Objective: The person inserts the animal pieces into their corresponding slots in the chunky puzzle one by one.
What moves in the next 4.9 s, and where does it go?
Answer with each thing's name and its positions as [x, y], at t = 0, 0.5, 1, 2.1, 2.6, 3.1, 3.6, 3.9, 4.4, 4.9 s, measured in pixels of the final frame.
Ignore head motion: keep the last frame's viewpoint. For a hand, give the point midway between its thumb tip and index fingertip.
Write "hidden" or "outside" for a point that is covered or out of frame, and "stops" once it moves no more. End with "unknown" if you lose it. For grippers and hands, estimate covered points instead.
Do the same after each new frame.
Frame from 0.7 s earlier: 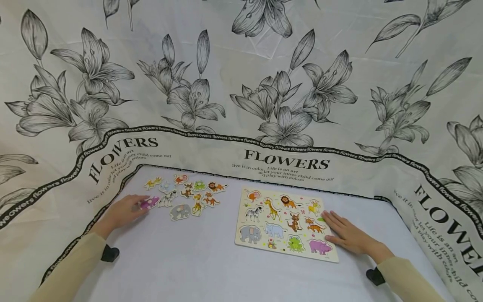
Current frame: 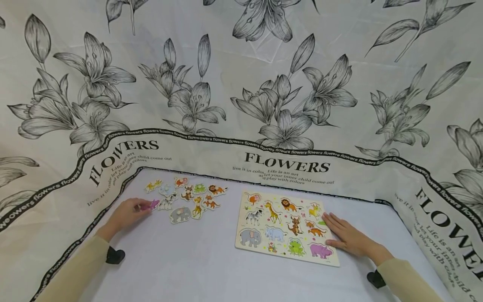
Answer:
purple hippo puzzle piece: [150, 205] [150, 204] [150, 204] [151, 204] [152, 204] [149, 204] [150, 204] [152, 204] [156, 206] [164, 206]
left hand: [161, 207] [161, 206] [159, 204] [160, 204] [160, 204] [158, 203] [159, 203] [160, 203] [165, 204] [173, 204]

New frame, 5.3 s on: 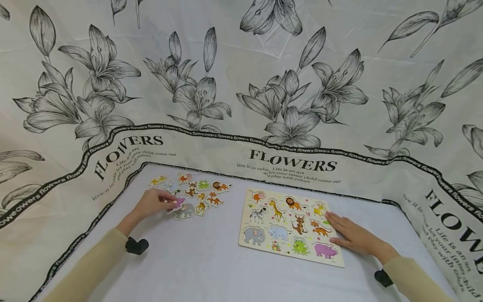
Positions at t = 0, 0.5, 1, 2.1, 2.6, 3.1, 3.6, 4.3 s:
purple hippo puzzle piece: [177, 204] [189, 205] [201, 207] [228, 214] [240, 217] [252, 219] [260, 223] [272, 227]
left hand: [185, 202] [197, 204] [210, 207] [237, 212] [248, 215] [260, 218] [269, 221] [280, 225]

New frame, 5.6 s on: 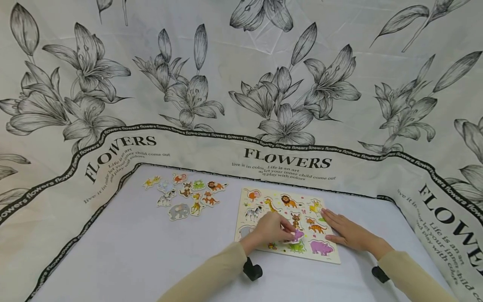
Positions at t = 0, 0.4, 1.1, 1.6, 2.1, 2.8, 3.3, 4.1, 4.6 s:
purple hippo puzzle piece: [295, 236] [301, 238] [311, 242] [318, 245] [322, 249] stops
left hand: [302, 235] [308, 235] [317, 238] [323, 242] [328, 245] [332, 246] [332, 246] [330, 249] [323, 242]

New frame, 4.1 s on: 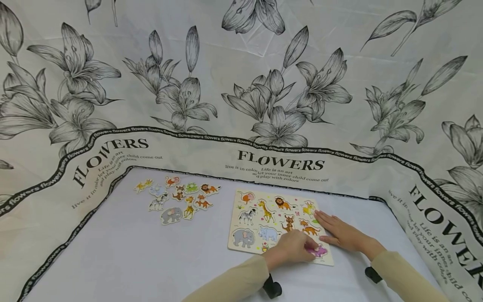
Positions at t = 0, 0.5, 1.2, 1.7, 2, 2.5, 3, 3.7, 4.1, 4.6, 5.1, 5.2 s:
left hand: [323, 251] [317, 244] [304, 231] [286, 218] [273, 210] [253, 200] [234, 194] [213, 190] [200, 186] [187, 180] [175, 179] [174, 178]

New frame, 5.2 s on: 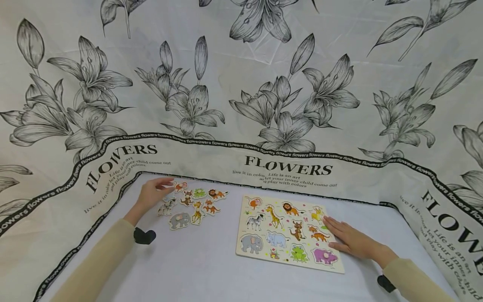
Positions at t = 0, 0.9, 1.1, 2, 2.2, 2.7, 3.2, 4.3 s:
left hand: [182, 183] [165, 179] [164, 179] [160, 184] [160, 187] stops

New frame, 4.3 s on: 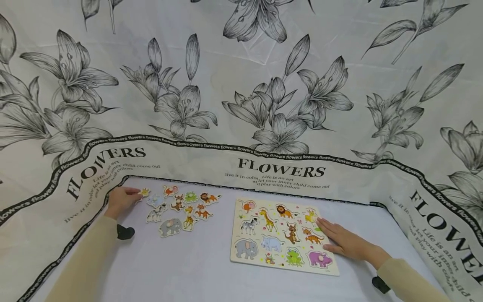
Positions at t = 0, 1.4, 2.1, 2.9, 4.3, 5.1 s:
yellow animal puzzle piece: [143, 194] [152, 192] [172, 194] [191, 196] [221, 200] [246, 200]
left hand: [149, 194] [160, 193] [179, 196] [197, 197] [228, 202] [252, 201]

